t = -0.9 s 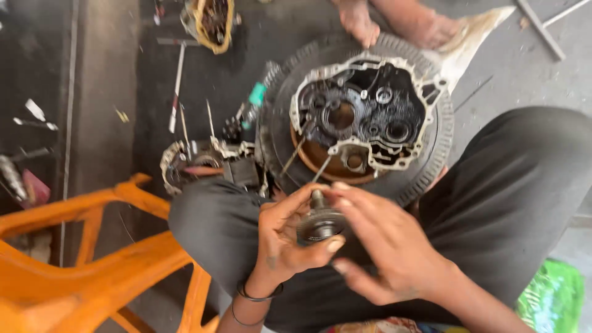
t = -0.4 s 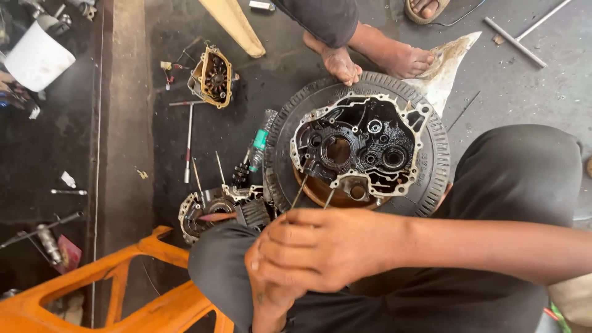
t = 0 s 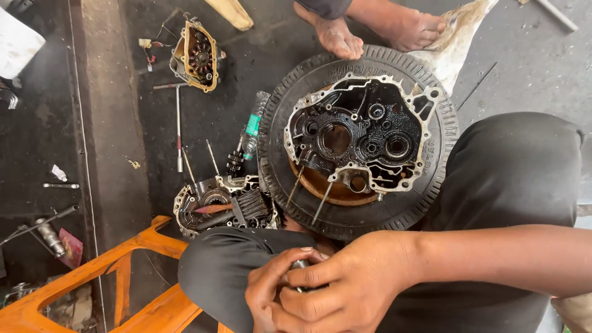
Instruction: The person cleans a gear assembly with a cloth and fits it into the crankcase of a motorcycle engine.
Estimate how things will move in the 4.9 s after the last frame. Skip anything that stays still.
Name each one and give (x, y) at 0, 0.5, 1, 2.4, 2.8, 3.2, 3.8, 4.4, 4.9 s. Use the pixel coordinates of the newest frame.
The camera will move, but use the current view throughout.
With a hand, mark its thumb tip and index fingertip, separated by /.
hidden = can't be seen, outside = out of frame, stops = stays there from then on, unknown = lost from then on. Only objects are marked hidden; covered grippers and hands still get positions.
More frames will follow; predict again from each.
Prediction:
metal gear shaft assembly: (298, 273) hidden hidden hidden (277, 263) (284, 272) (294, 282) (240, 319) (280, 159)
left hand: (304, 257)/(303, 238) (268, 275)/(251, 269) (296, 289)/(275, 252) (315, 283)/(310, 236) (272, 259)/(284, 235) (299, 273)/(294, 248) (316, 280)/(312, 255) (249, 322)/(259, 283) (310, 189)/(277, 134)
right hand: (311, 308)/(288, 304) (288, 290)/(275, 278) (294, 308)/(291, 284) (298, 284)/(268, 263) (304, 293)/(270, 274) (308, 299)/(286, 282) (306, 271)/(317, 259) (326, 290)/(311, 281) (320, 206)/(282, 192)

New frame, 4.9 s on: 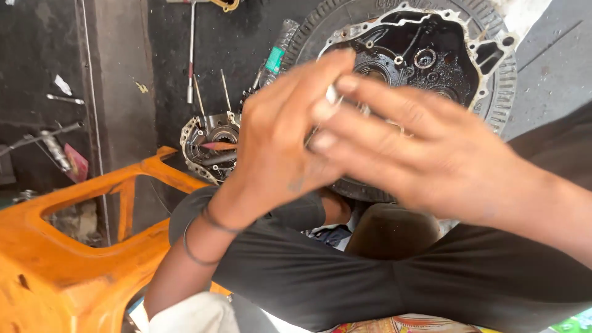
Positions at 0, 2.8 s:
metal gear shaft assembly: (333, 104) (355, 96)
left hand: (364, 147)/(339, 67) (365, 115)/(335, 87)
right hand: (370, 170)/(330, 147) (409, 107)/(396, 74)

